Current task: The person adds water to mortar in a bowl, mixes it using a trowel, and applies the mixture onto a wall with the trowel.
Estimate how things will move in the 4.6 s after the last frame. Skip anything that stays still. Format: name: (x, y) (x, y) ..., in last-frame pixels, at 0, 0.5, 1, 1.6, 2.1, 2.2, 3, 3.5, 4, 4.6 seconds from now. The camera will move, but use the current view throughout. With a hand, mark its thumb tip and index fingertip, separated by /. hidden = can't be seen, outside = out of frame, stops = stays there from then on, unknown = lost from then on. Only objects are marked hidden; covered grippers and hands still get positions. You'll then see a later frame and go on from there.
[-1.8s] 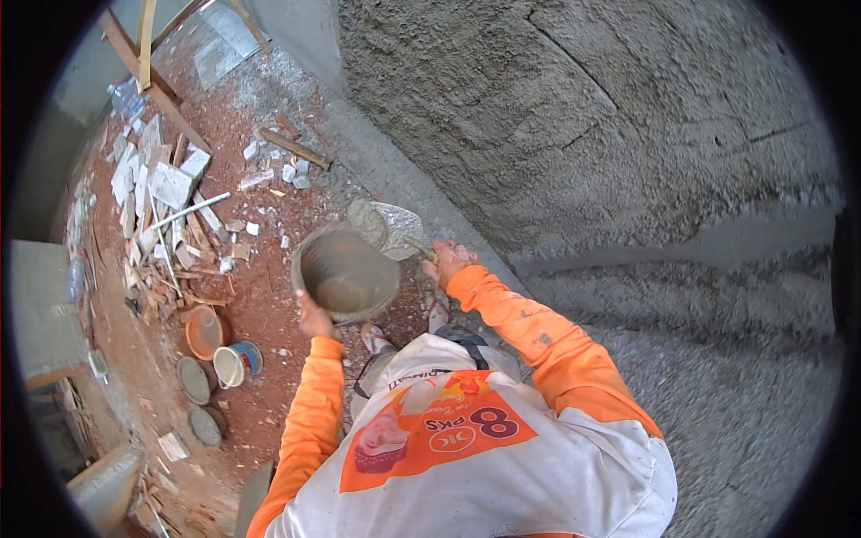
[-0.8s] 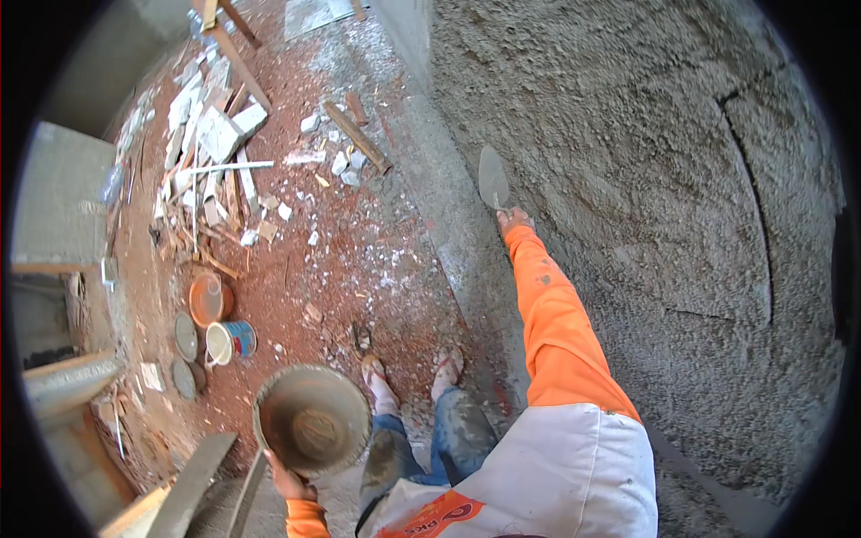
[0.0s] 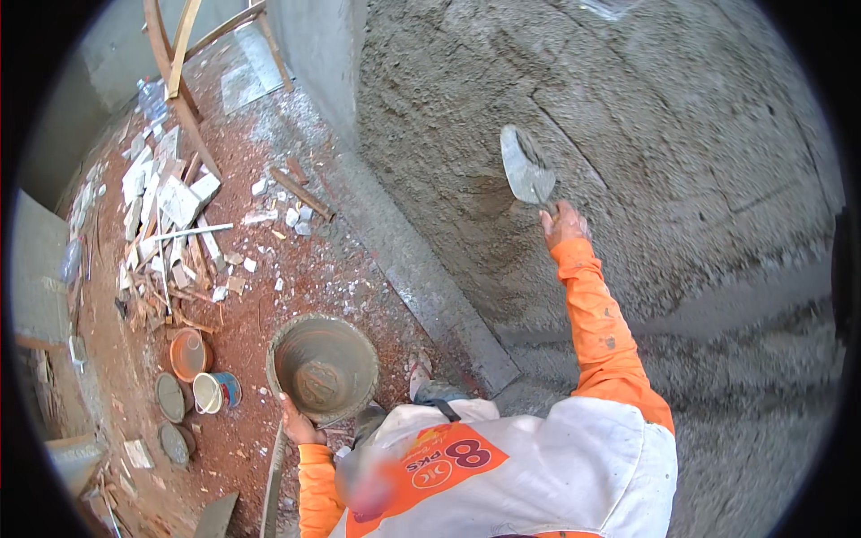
steel trowel with wooden handle: (534, 180) (454, 311) (468, 238) (428, 288) (261, 302) (249, 314) (314, 328) (350, 344) (427, 379) (475, 417)
empty gray mortar-coated bucket: (323, 369) (283, 382) (274, 413) (213, 380) (212, 316) stops
bucket filled with wet mortar: (172, 397) (172, 397) (172, 397) (172, 397) (172, 397) (172, 397) (176, 401) (141, 357) (244, 322) (365, 326)
left hand: (281, 395)/(294, 393) (251, 405)/(266, 406) (247, 446)/(275, 453) (193, 405)/(211, 406) (190, 338)/(195, 355) (170, 367)/(176, 375) (155, 419)/(161, 417) (124, 372)/(128, 379) (215, 330)/(221, 337) (345, 327)/(349, 333)
right hand: (541, 215)/(558, 215) (501, 314)/(491, 319) (479, 258)/(486, 265) (438, 296)/(449, 300) (260, 310)/(270, 306) (249, 321)/(258, 319) (307, 335)/(324, 338) (347, 360)/(359, 364) (421, 401)/(435, 402) (468, 434)/(476, 441)

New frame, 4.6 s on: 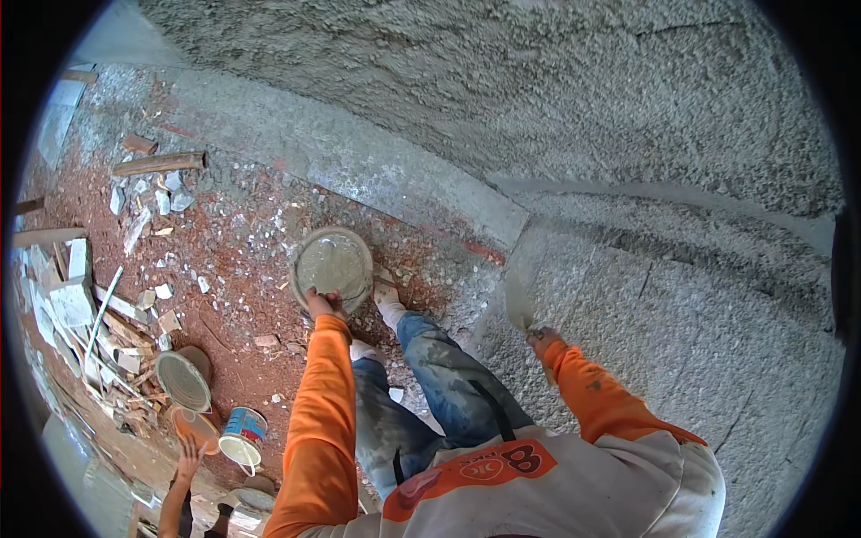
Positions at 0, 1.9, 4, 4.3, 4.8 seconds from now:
steel trowel with wooden handle: (522, 309) (303, 274) (296, 273) (296, 237) (392, 314)
left hand: (309, 288)/(318, 292) (84, 253)/(87, 277) (215, 112)/(236, 92) (215, 106)/(240, 87) (227, 109)/(247, 88)
right hand: (525, 337)/(534, 336) (288, 278)/(287, 279) (284, 247)/(277, 242) (297, 232)/(292, 226) (360, 297)/(362, 293)

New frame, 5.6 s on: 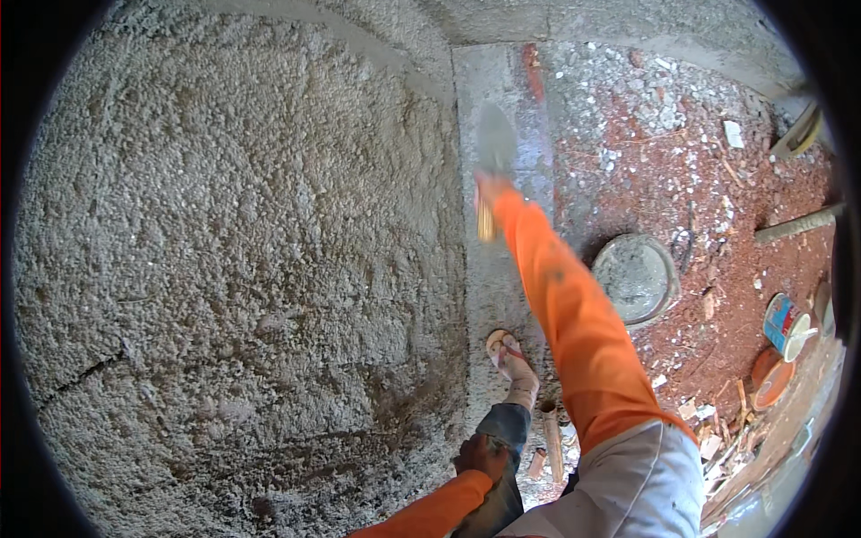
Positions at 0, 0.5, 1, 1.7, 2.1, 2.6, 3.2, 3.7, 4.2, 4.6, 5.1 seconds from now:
steel trowel with wooden handle: (494, 159) (365, 134) (658, 307) (637, 300) (742, 289) (438, 377) (609, 303) (680, 258) (588, 170) (624, 328) (632, 315)
left hand: (505, 449)/(486, 440) (506, 444)/(489, 431) (498, 456)/(483, 437) (523, 469)/(505, 458) (516, 484)/(495, 466) (516, 478)/(496, 465) (518, 483)/(500, 470) (515, 474)/(495, 460) (523, 469)/(506, 452) (508, 479)/(492, 465) (517, 482)/(502, 467)
right hand: (473, 173)/(477, 187) (354, 179)/(355, 194) (655, 322)/(660, 322) (642, 325)/(635, 326) (717, 311)/(707, 310) (452, 412)/(460, 401) (607, 311)/(606, 320) (667, 295)/(662, 293) (570, 239)/(571, 242) (613, 359)/(619, 357) (631, 337)/(627, 340)

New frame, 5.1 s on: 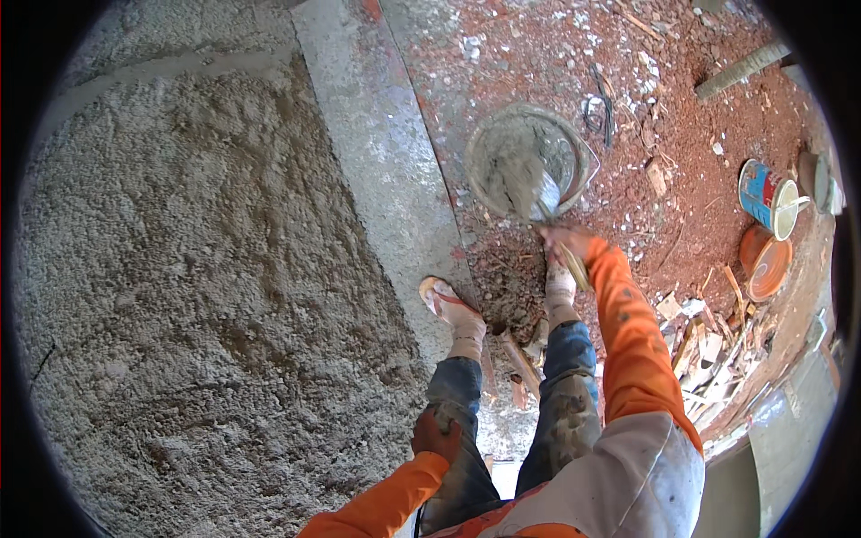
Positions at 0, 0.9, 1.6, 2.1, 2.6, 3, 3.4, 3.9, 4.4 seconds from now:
steel trowel with wooden handle: (540, 204) (224, 242) (523, 201) (545, 130) (302, 33) (295, 78) (131, 120) (534, 184) (520, 164)
left hand: (456, 422)/(435, 407) (432, 415)/(422, 405) (456, 417)/(438, 408) (449, 410)/(433, 402) (428, 414)/(420, 404) (420, 412)/(415, 406) (437, 417)/(434, 414) (428, 391)/(420, 383) (450, 418)/(433, 407)
right hand: (546, 231)/(544, 235) (306, 205)/(309, 193) (527, 211)/(530, 212) (548, 175)/(543, 180) (303, 114)/(325, 105) (275, 118)/(289, 125) (126, 164)/(139, 167) (543, 214)/(551, 200) (539, 191)/(542, 183)

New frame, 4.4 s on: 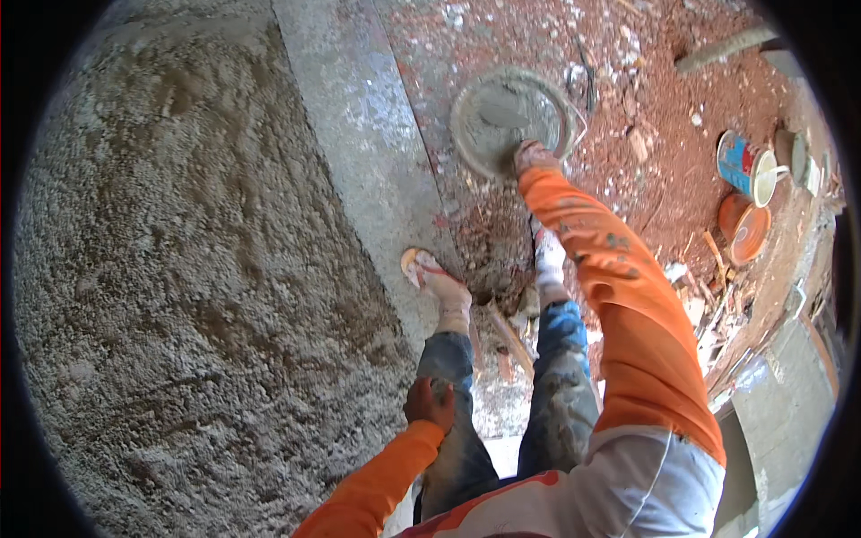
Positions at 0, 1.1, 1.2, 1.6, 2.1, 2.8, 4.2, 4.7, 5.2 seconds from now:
steel trowel with wooden handle: (511, 128) (532, 150) (523, 145) (637, 76) (253, 381) (496, 166) (509, 150) (508, 160) (602, 5)
left hand: (452, 392)/(434, 382) (469, 384)/(449, 377) (467, 384)/(448, 378) (447, 387)/(431, 380) (427, 405)/(419, 400) (470, 401)/(448, 388) (458, 392)/(440, 381) (466, 397)/(446, 385) (445, 394)/(427, 384)
right hand: (531, 153)/(533, 147) (544, 189)/(545, 188) (537, 184)/(535, 179) (619, 137)/(605, 141) (301, 379)/(294, 357) (506, 184)/(510, 183) (515, 194)/(525, 181) (509, 185)/(511, 186) (624, 50)/(602, 67)

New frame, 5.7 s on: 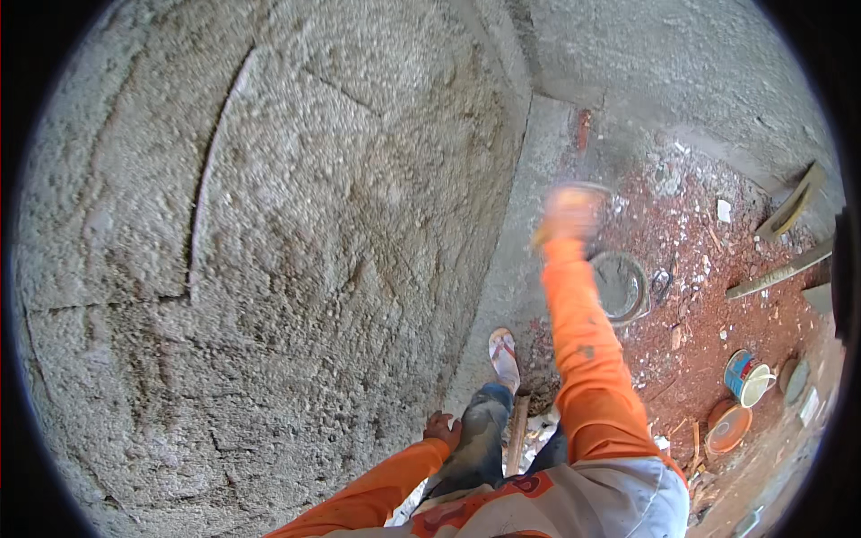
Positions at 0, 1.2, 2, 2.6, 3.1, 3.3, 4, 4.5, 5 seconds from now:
steel trowel with wooden handle: (592, 175) (574, 303) (368, 234) (435, 72) (497, 128) (470, 115) (593, 286) (612, 300) (559, 307)
left hand: (459, 422)/(451, 416) (474, 438)/(460, 423) (422, 434)/(412, 427) (426, 446)/(421, 441) (423, 451)/(417, 446) (428, 463)/(422, 460) (467, 434)/(454, 420) (478, 437)/(467, 425) (475, 441)/(461, 427)
right hand: (567, 211)/(573, 210) (574, 325)/(575, 328) (394, 260)/(400, 246) (410, 78)/(411, 86) (467, 118)/(463, 126) (448, 115)/(449, 128) (594, 304)/(599, 306) (588, 328)/(589, 323) (558, 322)/(557, 322)

